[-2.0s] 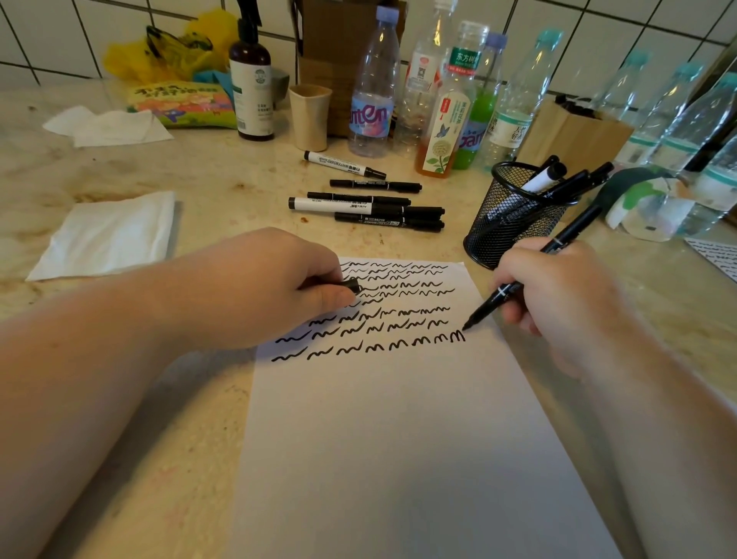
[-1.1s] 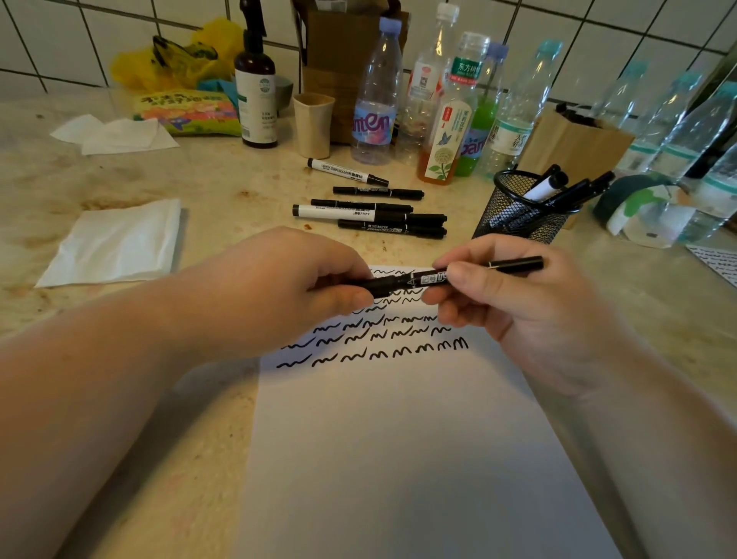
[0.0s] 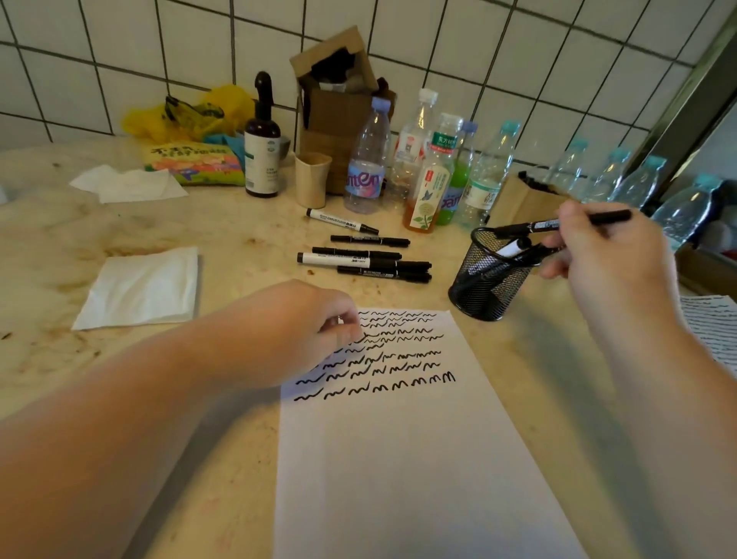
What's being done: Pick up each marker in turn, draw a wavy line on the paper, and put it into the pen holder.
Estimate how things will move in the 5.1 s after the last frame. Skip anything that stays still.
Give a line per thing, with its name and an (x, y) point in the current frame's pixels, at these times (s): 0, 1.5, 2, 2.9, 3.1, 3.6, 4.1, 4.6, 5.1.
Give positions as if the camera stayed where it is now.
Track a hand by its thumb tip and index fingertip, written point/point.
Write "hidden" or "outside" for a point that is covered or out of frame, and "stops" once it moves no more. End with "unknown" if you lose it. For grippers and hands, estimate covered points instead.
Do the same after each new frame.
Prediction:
white marker with black cap: (346, 262) (368, 229) (426, 285) (384, 371) (376, 380) (376, 377) (390, 374) (434, 327) (418, 319)
left hand: (363, 327)/(364, 329) (356, 320)/(355, 326) (370, 306)/(373, 322) (344, 349)/(322, 356) (346, 353)/(314, 360) (349, 348)/(320, 360) (347, 343)/(321, 360) (340, 337)/(341, 350) (355, 330)/(360, 337)
right hand: (574, 197)/(556, 213) (337, 252)/(345, 254) (389, 272)/(372, 290) (337, 371)/(335, 385) (327, 380)/(327, 393) (328, 378)/(331, 395) (341, 373)/(343, 395) (413, 314)/(394, 327) (396, 312)/(391, 320)

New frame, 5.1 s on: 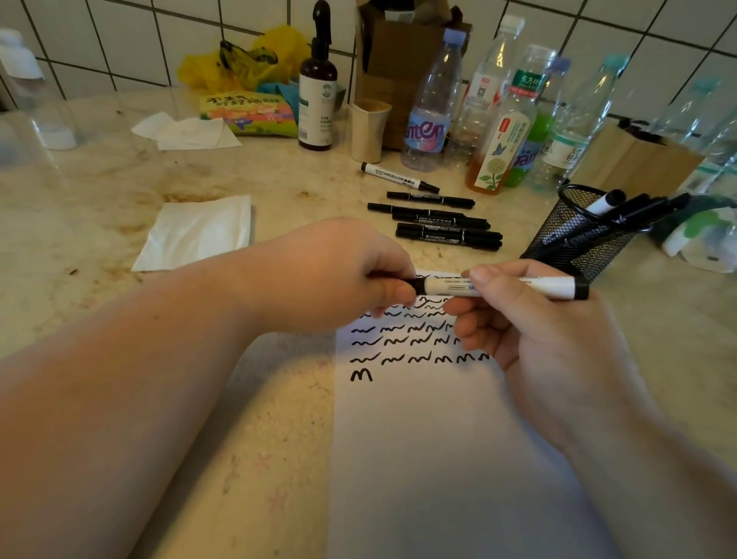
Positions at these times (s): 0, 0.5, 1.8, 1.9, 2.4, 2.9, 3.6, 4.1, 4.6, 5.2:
white marker with black cap: (493, 286) (486, 280) (596, 202) stops
black marker: (448, 239) (448, 239) (448, 239) (441, 233) (474, 223) (510, 292) (508, 320) (487, 344) (491, 344) (535, 309)
left hand: (419, 292)/(423, 301) (419, 279)/(420, 286) (423, 303)/(413, 308) (422, 303)/(411, 307) (423, 298)/(414, 304) (449, 305)/(435, 321) (436, 258)/(412, 292) (426, 308)/(402, 314) (428, 309)/(404, 313) (418, 278)/(415, 294)
right hand: (475, 273)/(466, 283) (482, 261)/(462, 269) (479, 220)/(465, 217) (463, 237)/(449, 226) (457, 221)/(457, 219) (469, 273)/(466, 310) (462, 305)/(451, 333) (434, 335)/(424, 357) (441, 337)/(429, 358) (488, 296)/(474, 317)

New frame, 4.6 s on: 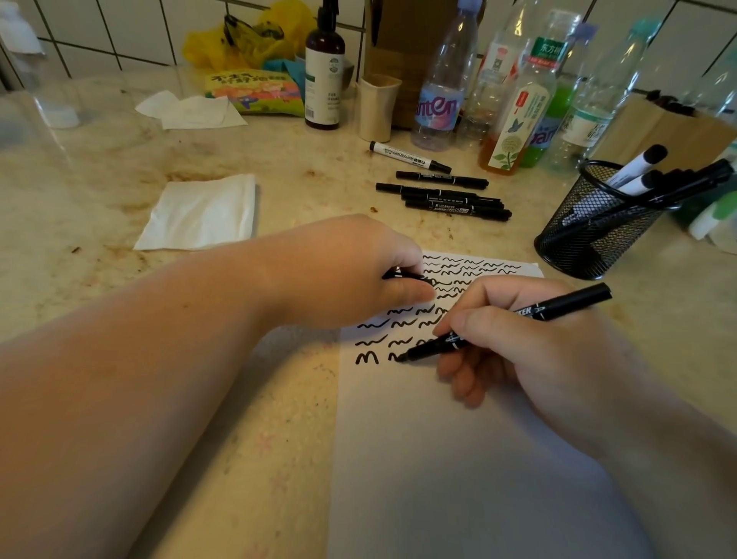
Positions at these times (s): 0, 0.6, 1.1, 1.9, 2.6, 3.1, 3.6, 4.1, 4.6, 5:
black marker: (504, 325) (554, 286) (566, 263) (535, 274) outside hidden hidden hidden hidden hidden
black marker: (458, 210) (458, 210) (458, 210) (458, 210) (458, 210) (458, 210) (456, 214) (514, 243) (562, 284) (557, 294)
left hand: (438, 290)/(413, 295) (427, 258)/(424, 275) (429, 262)/(445, 265) (450, 285)/(442, 313) (446, 305)/(445, 287) (449, 303)/(447, 284) (446, 300)/(445, 282) (451, 297)/(440, 296) (471, 293)/(443, 321) (464, 247)/(428, 283)
right hand: (451, 319)/(438, 340) (502, 275)/(487, 297) (523, 247)/(523, 256) (491, 261)/(505, 290) (727, 129)/(698, 140) (530, 147)/(522, 152) (470, 220)/(469, 205) (477, 258)/(475, 268) (502, 285)/(511, 309) (516, 283)/(508, 308)

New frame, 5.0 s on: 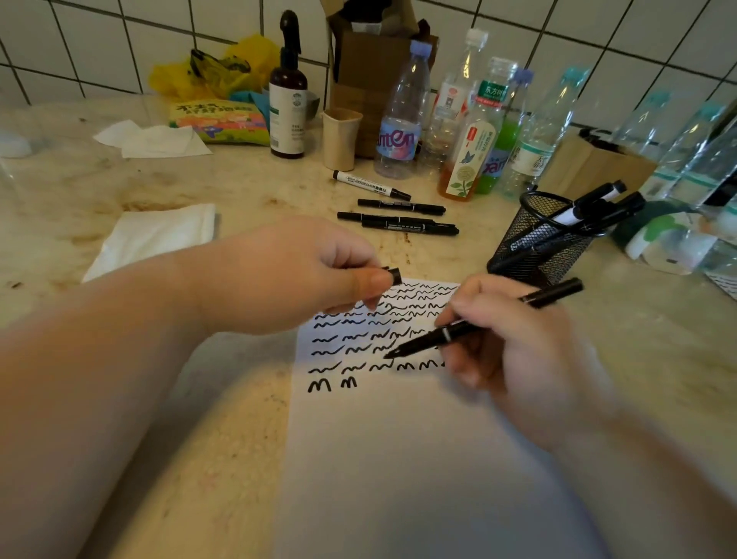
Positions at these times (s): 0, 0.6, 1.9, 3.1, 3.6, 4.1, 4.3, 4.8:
black marker: (485, 320) (463, 344) (500, 313) (465, 289) (649, 160) (577, 188) (566, 198) hidden
left hand: (405, 277)/(377, 311) (386, 317)/(358, 329) (383, 316)/(370, 326) (399, 317)/(401, 307) (389, 323)/(388, 314) (387, 322)/(385, 315) stops
right hand: (456, 309)/(448, 333) (414, 338)/(416, 362) (463, 301)/(451, 323) (448, 280)/(433, 282) (653, 140)/(622, 150) (593, 144)/(581, 160) (613, 127)/(617, 129) (421, 232)/(407, 210)

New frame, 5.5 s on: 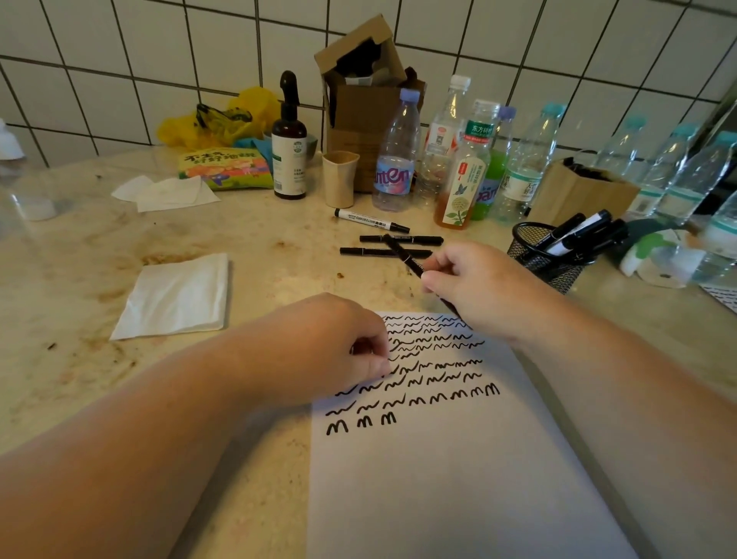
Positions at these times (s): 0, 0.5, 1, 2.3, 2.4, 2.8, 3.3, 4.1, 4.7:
black marker: (424, 278) (465, 335) (514, 352) (485, 365) (487, 369) (489, 362) (508, 331) (465, 333) (553, 255)
left hand: (395, 362)/(390, 363) (421, 348)/(405, 348) (421, 368)/(391, 403) (401, 357)/(383, 362) (400, 356)/(382, 361) (400, 356)/(382, 361) (393, 344)/(404, 343) (407, 341)/(391, 360) (410, 353)/(409, 346)
right hand: (420, 269)/(417, 274) (439, 336)/(422, 341) (485, 351)/(478, 358) (447, 361)/(449, 384) (447, 365)/(451, 387) (452, 361)/(453, 379) (469, 312)/(477, 333) (465, 337)/(450, 330) (564, 238)/(535, 248)

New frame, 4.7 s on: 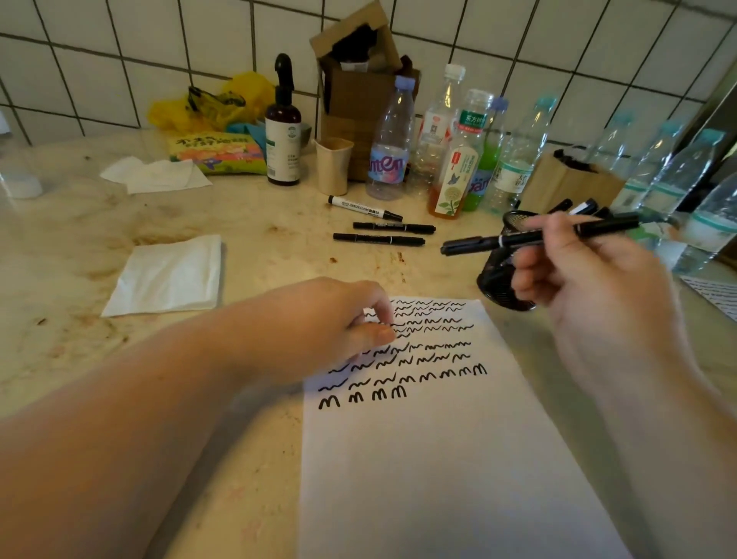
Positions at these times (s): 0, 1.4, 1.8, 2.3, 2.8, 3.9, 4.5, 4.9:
black marker: (379, 239) (379, 239) (379, 238) (417, 235) (478, 318) (495, 348) (501, 342) (513, 321)
left hand: (401, 330)/(400, 325) (396, 322)/(398, 323) (395, 322)/(395, 321) (396, 326)/(394, 326) (422, 340)/(417, 336) (396, 333)/(367, 349) (395, 333)/(368, 349) (395, 341)/(392, 337)
right hand: (552, 219)/(524, 229) (449, 202)/(445, 196) (398, 236)/(392, 226) (405, 247)/(407, 249) (444, 322)/(434, 320) (448, 348)/(457, 370) (460, 340)/(463, 361) (472, 297)/(475, 323)

